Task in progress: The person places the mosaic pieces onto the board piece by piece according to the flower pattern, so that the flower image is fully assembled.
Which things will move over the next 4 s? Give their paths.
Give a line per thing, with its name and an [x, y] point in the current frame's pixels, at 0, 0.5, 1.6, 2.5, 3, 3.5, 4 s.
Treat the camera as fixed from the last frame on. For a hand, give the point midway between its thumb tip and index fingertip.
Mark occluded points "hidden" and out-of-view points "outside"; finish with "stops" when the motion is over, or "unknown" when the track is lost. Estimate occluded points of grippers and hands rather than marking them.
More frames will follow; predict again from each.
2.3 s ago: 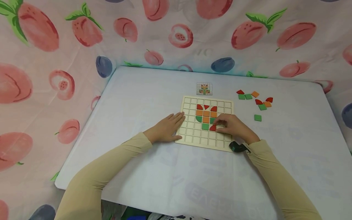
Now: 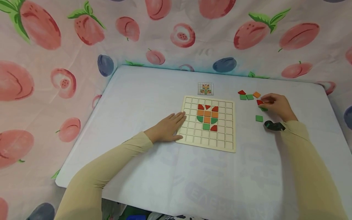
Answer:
red quarter-circle tile: [260, 103] [256, 104] [256, 105] [249, 105] [239, 107] [228, 112] [219, 118]
right hand: [260, 102] [256, 103] [256, 104] [250, 106] [240, 108] [229, 113] [220, 119]

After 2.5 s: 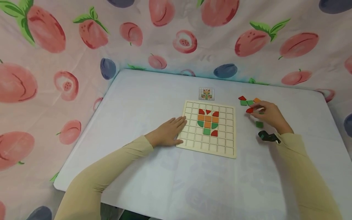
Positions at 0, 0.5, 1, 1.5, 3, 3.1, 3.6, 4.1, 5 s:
red quarter-circle tile: [250, 111] [239, 112] [229, 117] [220, 122] [203, 127] [203, 128] [201, 129] stops
right hand: [251, 112] [240, 113] [229, 117] [220, 123] [202, 130] stops

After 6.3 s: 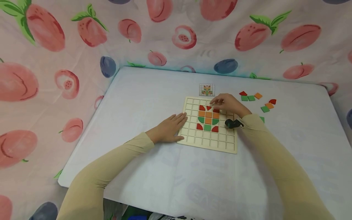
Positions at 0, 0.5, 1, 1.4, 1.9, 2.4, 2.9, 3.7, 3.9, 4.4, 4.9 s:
green square tile: [265, 109] [265, 109] [265, 109] [265, 109] [265, 109] [265, 109] [265, 109] [263, 109] [264, 109] [261, 108] [244, 113]
right hand: [213, 106] [210, 107] [217, 103] [251, 102] [267, 107] [267, 110] [265, 110] [265, 111] [265, 111] [262, 110] [245, 115]

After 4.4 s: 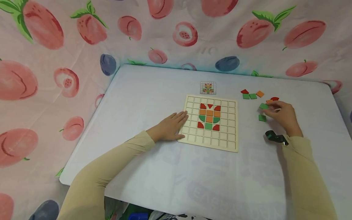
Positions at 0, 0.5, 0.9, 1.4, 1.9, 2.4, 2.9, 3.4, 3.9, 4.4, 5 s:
green square tile: [263, 107] [245, 112] [227, 120] [211, 131] [208, 133] stops
right hand: [264, 108] [247, 113] [229, 122] [212, 132] [209, 135] [209, 134] [209, 135] [213, 131] [234, 120] [261, 109] [262, 118]

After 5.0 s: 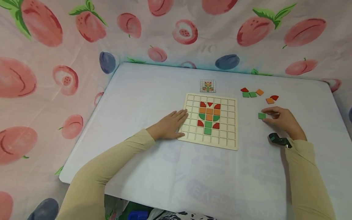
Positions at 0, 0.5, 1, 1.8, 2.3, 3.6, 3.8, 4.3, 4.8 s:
green square tile: [262, 116] [262, 116] [261, 115] [248, 113] [237, 116] [223, 126] stops
right hand: [262, 116] [263, 117] [260, 117] [247, 114] [237, 118] [225, 127] [226, 127] [226, 127] [230, 120]

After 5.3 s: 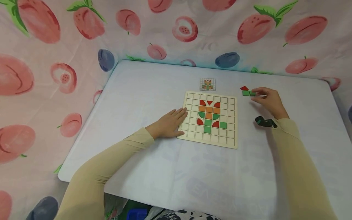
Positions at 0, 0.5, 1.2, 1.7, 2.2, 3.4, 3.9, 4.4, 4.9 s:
green square tile: [246, 93] [245, 93] [244, 94] [243, 98] [243, 98] [235, 101] [218, 111] [204, 117] [197, 119]
right hand: [251, 95] [247, 94] [246, 95] [245, 98] [246, 99] [237, 104] [221, 112] [206, 119] [198, 120]

